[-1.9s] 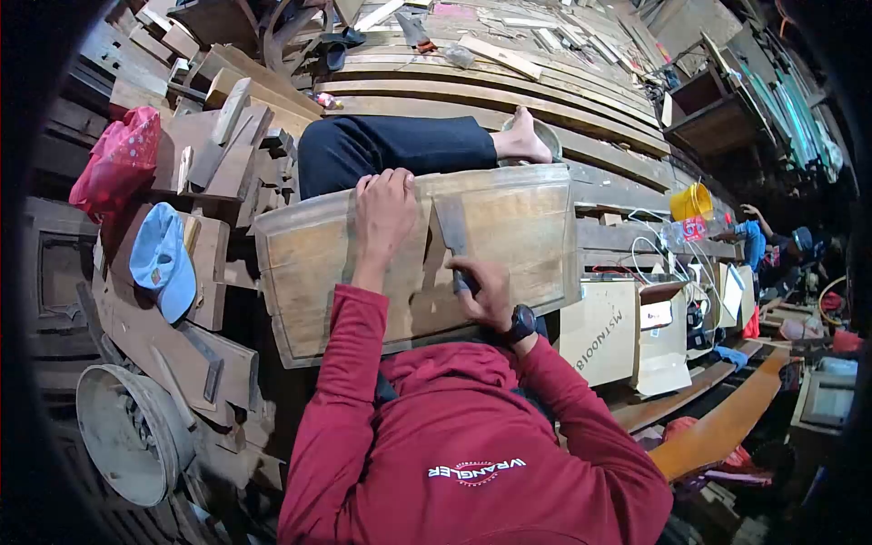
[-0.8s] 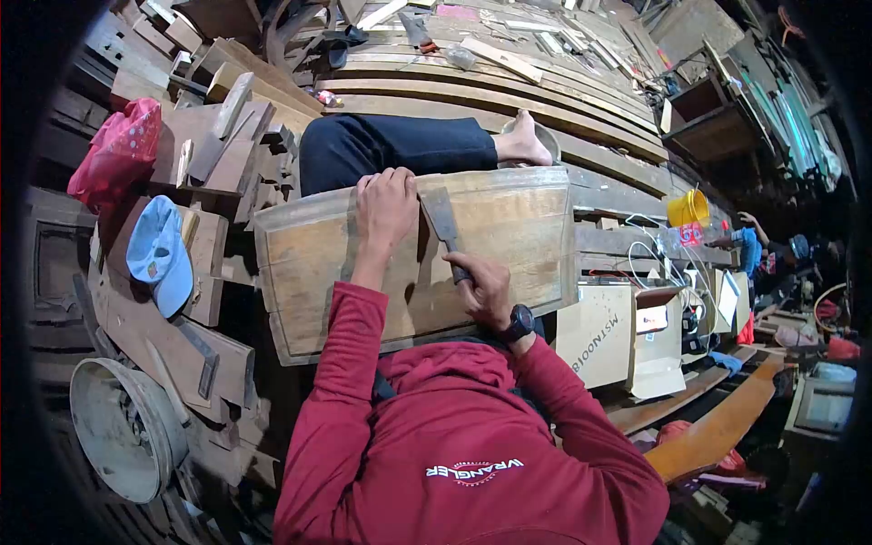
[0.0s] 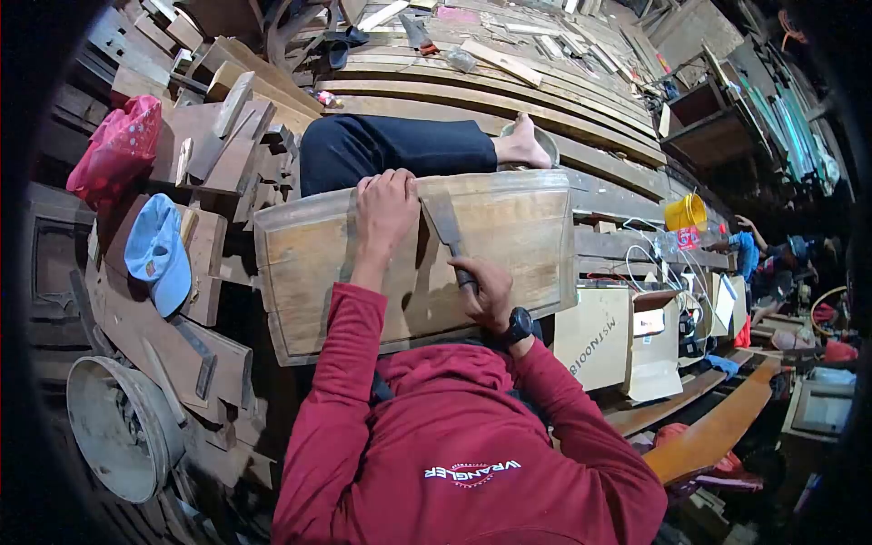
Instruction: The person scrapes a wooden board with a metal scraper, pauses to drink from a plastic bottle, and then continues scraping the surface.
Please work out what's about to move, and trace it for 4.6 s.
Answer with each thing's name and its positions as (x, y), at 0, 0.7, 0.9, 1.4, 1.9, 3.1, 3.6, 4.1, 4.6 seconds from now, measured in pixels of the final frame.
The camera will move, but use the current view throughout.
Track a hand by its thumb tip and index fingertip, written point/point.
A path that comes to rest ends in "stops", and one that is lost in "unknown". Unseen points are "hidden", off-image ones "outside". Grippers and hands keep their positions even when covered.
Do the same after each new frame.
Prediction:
right hand: (466, 283)/(454, 264) (458, 284)/(445, 262) (459, 286)/(448, 264) (461, 285)/(448, 265) (458, 284)/(448, 268) (464, 290)/(452, 271) (461, 292)/(452, 273) (463, 294)/(451, 276) (458, 300)/(447, 272)

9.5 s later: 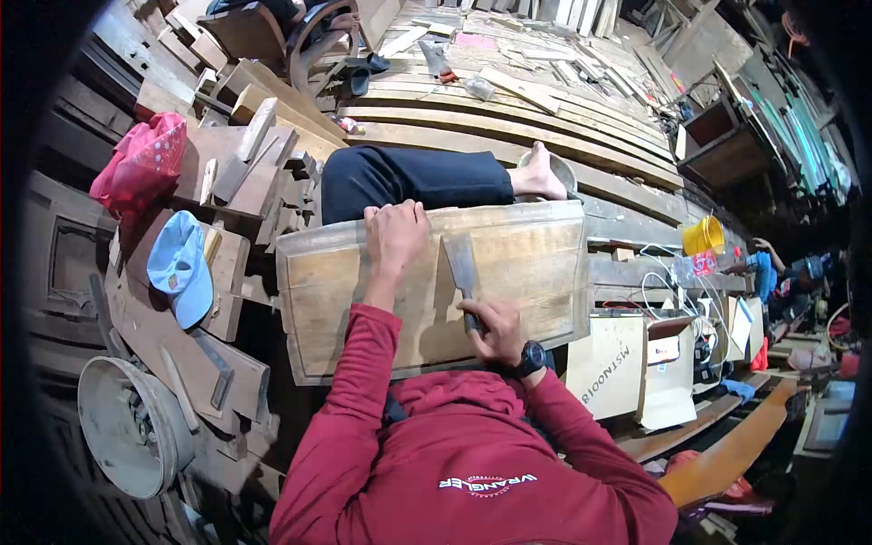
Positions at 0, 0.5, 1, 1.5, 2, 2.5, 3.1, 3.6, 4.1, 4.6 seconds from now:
right hand: (474, 324)/(461, 304) (471, 323)/(461, 300) (473, 321)/(463, 294) (475, 317)/(463, 292) (471, 317)/(458, 292) (471, 312)/(460, 287) (472, 311)/(460, 288) (473, 315)/(459, 290) (470, 319)/(459, 297) (475, 322)/(460, 298)

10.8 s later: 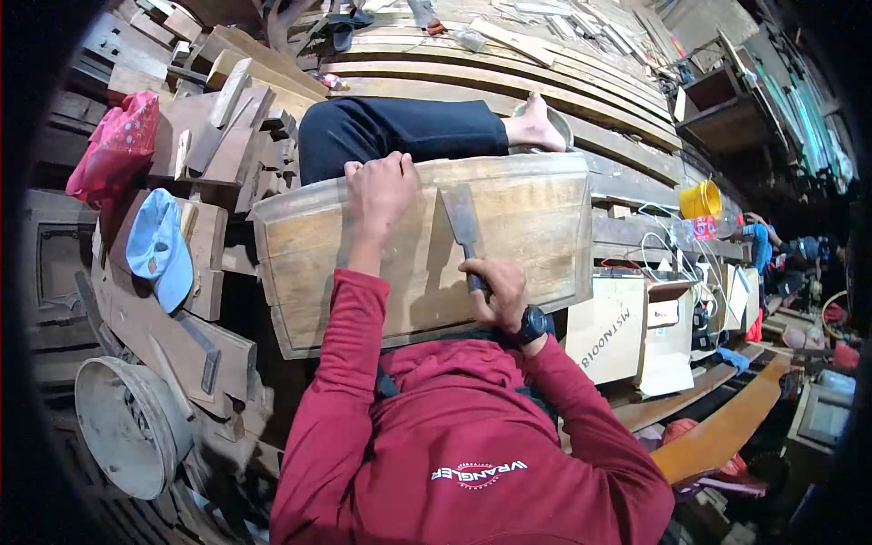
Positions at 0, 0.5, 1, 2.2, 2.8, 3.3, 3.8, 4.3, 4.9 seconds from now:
metal scraper with dark handle: (466, 236) (465, 235) (463, 234) (458, 218) (464, 230) stops
right hand: (472, 279)/(462, 260) (478, 281)/(462, 262) (476, 280)/(462, 257) (472, 269)/(463, 241) (475, 270)/(462, 247) (476, 271)/(464, 246) (479, 274)/(469, 248) (478, 276)/(466, 251) (474, 274)/(462, 252)

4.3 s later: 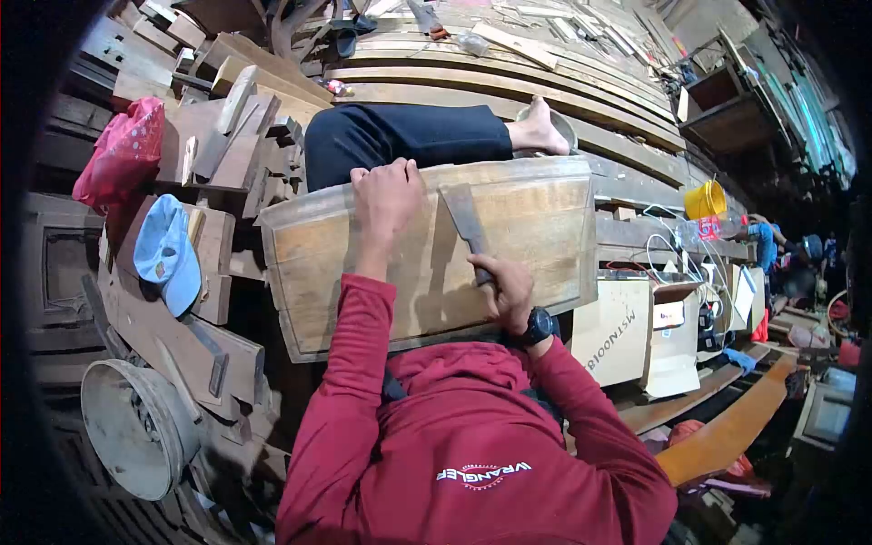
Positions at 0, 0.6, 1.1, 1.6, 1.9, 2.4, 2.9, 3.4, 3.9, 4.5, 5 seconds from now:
metal scraper with dark handle: (470, 232) (468, 233) (472, 230) (474, 230) (471, 231) (469, 228) (461, 230) (470, 250) (465, 257) (461, 253) (457, 249)
wide wooden board with moulded edge: (431, 253) (429, 253) (430, 253) (430, 252) (431, 253) (430, 252) (470, 254) (478, 259) (421, 281) (425, 273) (422, 282)
left hand: (413, 160)/(405, 174) (412, 161)/(403, 176) (412, 160)/(402, 177) (412, 161)/(402, 176) (412, 164)/(402, 178) (413, 162)/(404, 177) (411, 177)/(398, 191) (415, 196)/(399, 209) (401, 207)/(391, 226) (403, 202)/(392, 223) (393, 196)/(386, 210)
right hand: (484, 280)/(471, 255) (479, 278)/(468, 256) (484, 276)/(471, 252) (482, 272)/(473, 248) (482, 277)/(469, 256) (478, 279)/(469, 250) (468, 293)/(460, 261) (474, 319)/(467, 291) (472, 325)/(458, 300) (466, 318)/(453, 293) (465, 315)/(453, 288)

